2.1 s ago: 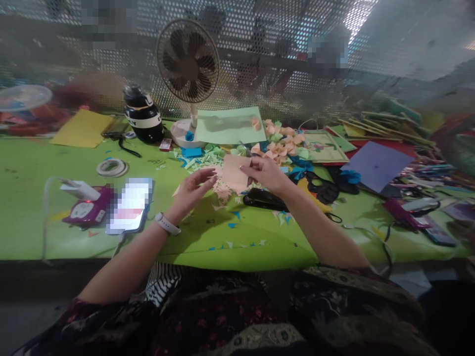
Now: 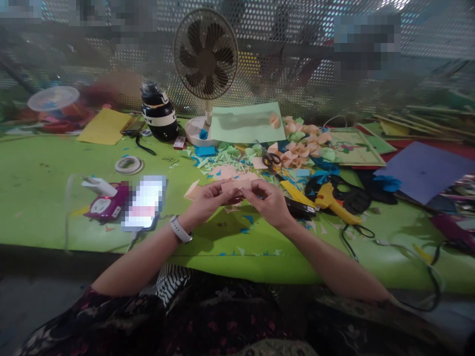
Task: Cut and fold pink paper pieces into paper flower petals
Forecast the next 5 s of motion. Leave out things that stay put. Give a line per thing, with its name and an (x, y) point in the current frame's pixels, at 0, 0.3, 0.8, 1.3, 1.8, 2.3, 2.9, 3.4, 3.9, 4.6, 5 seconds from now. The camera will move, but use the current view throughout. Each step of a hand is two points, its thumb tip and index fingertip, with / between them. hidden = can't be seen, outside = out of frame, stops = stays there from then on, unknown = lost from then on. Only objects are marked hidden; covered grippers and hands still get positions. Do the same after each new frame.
left hand: (237, 191)/(240, 187) (238, 191)/(241, 187) (238, 190)/(240, 186) (240, 197)/(239, 184) (239, 195)/(235, 179) (238, 194)/(233, 177) (236, 191)/(231, 183) (231, 186)/(226, 172) (226, 176)/(224, 172) (234, 189)/(225, 194) (236, 192)/(232, 195)
right hand: (241, 190)/(244, 194) (241, 190)/(244, 195) (244, 187)/(251, 186) (246, 185)/(249, 191) (239, 193)/(253, 200) (240, 193)/(251, 200) (240, 195)/(244, 198) (254, 183)/(256, 187) (244, 193)/(251, 198) (245, 197)/(235, 199) (241, 201)/(235, 202)

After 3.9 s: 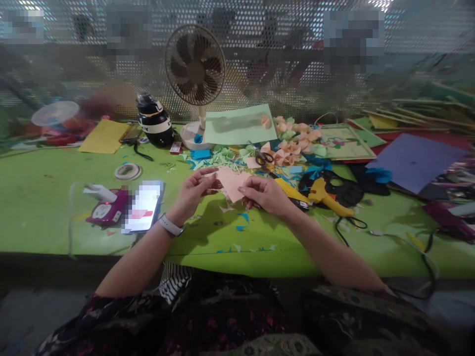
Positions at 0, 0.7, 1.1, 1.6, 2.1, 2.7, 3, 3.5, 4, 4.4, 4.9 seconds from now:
left hand: (218, 176)/(218, 173) (226, 188)/(219, 194) (228, 191)/(226, 194) (228, 194)/(233, 194) (233, 193)/(236, 196) (232, 194)/(236, 193) (232, 193)/(236, 193) (232, 193)/(236, 193) (235, 199)/(235, 201) (235, 198)/(234, 203) (232, 197)/(228, 205)
right hand: (235, 191)/(243, 196) (237, 195)/(228, 198) (234, 199)/(228, 200) (233, 189)/(235, 191) (233, 190)/(234, 192) (233, 190)/(233, 191) (235, 187)/(239, 185) (233, 186)/(236, 188) (232, 189)/(237, 194) (230, 192)/(240, 199) (231, 192)/(241, 202)

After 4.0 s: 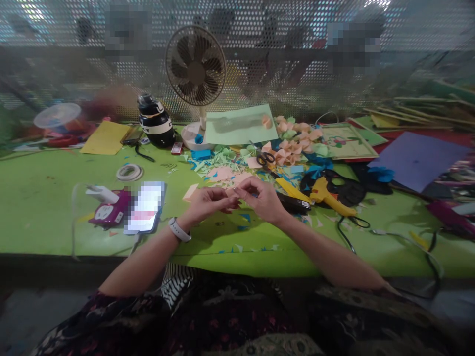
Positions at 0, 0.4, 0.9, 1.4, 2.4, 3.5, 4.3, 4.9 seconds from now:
pink paper square (larger), shaped into a petal: (232, 192) (230, 192) (231, 192) (230, 194) (222, 177) (221, 178) (217, 174) (214, 177)
black-handled scissors: (265, 158) (265, 158) (265, 158) (265, 158) (265, 158) (266, 160) (247, 180) (238, 192)
left hand: (237, 199)/(237, 201) (236, 199)/(235, 203) (234, 197)/(229, 205) (235, 199)/(228, 206) (222, 179)/(219, 182) (226, 182)/(222, 185) (219, 176)/(217, 180) (222, 179)/(222, 181)
right hand: (234, 189)/(239, 194) (232, 192)/(241, 199) (233, 192)/(242, 202) (233, 193)/(242, 199) (286, 163)/(286, 166) (267, 165)/(270, 167) (245, 187)/(250, 184) (236, 208)/(242, 200)

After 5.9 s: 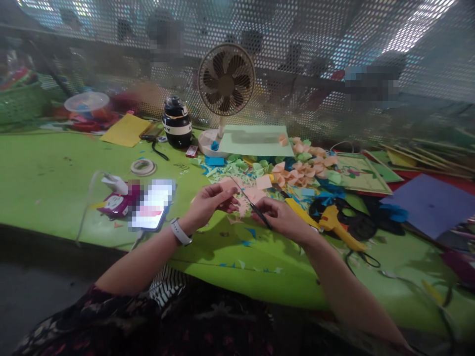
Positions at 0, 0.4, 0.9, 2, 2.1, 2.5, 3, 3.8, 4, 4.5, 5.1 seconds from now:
pink paper square (larger), shaped into a petal: (229, 186) (228, 187) (228, 186) (229, 187) (229, 187) (231, 189) (232, 189) (232, 187) (235, 196) (232, 194) (229, 210)
black-handled scissors: (255, 208) (254, 208) (255, 209) (254, 208) (254, 208) (254, 208) (255, 208) (287, 180) (288, 178) (287, 184) (287, 187)
left hand: (237, 190)/(235, 193) (237, 189)/(235, 193) (234, 187)/(231, 192) (234, 187)/(232, 194) (234, 187)/(232, 193) (232, 187)/(230, 191) (233, 186)/(230, 191) (230, 184)/(233, 184) (235, 192)/(234, 185) (237, 197)/(232, 183) (230, 205)/(225, 201)
right hand: (246, 219)/(255, 215) (245, 218)/(257, 216) (246, 219)/(258, 217) (246, 217)/(258, 218) (246, 217)/(259, 218) (248, 215)/(261, 218) (246, 215)/(260, 219) (279, 183)/(287, 189) (283, 181)/(292, 187) (284, 177)/(286, 182) (265, 182)/(274, 189)

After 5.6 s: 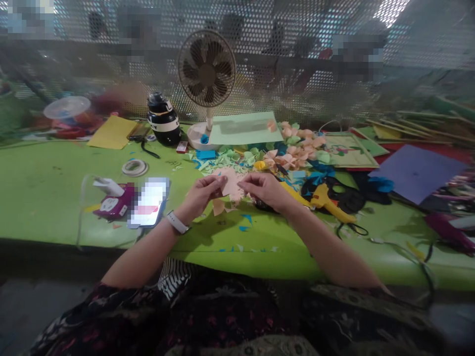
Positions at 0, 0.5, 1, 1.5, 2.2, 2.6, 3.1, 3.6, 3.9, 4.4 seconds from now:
left hand: (226, 177)/(226, 183) (234, 186)/(236, 188) (239, 193)/(240, 194) (238, 194)/(240, 194) (239, 193)/(238, 192) (238, 195)/(235, 200) (236, 192)/(233, 197) (235, 192)/(233, 197) (230, 186)/(229, 188) (228, 185)/(227, 189)
right hand: (238, 184)/(242, 187) (241, 188)/(240, 190) (240, 189)/(243, 191) (240, 188)/(243, 192) (240, 188)/(246, 195) (237, 194)/(251, 200) (242, 190)/(246, 195) (243, 189)/(248, 195) (240, 194)/(246, 200) (245, 200)/(235, 189)

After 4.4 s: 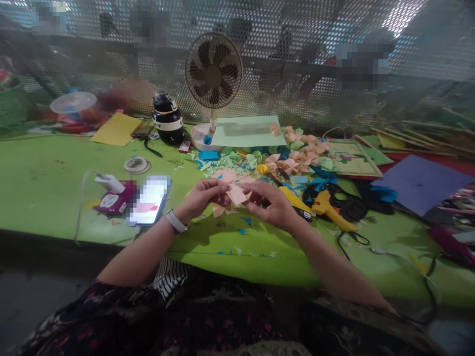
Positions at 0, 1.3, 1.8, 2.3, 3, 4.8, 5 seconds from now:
pink paper square (smaller): (237, 194) (238, 194) (238, 194) (240, 195) (237, 200) (230, 186) (228, 184)
black-handled scissors: (277, 179) (277, 179) (277, 179) (277, 179) (277, 179) hidden (289, 168)
left hand: (229, 187)/(228, 191) (237, 198)/(242, 200) (238, 198)/(243, 201) (239, 199)/(241, 206) (241, 203)/(238, 210) (234, 187)/(231, 189) (232, 183)/(228, 186)
right hand: (246, 202)/(236, 191) (239, 194)/(242, 197) (239, 195)/(243, 198) (241, 192)/(247, 198) (239, 198)/(246, 205) unknown

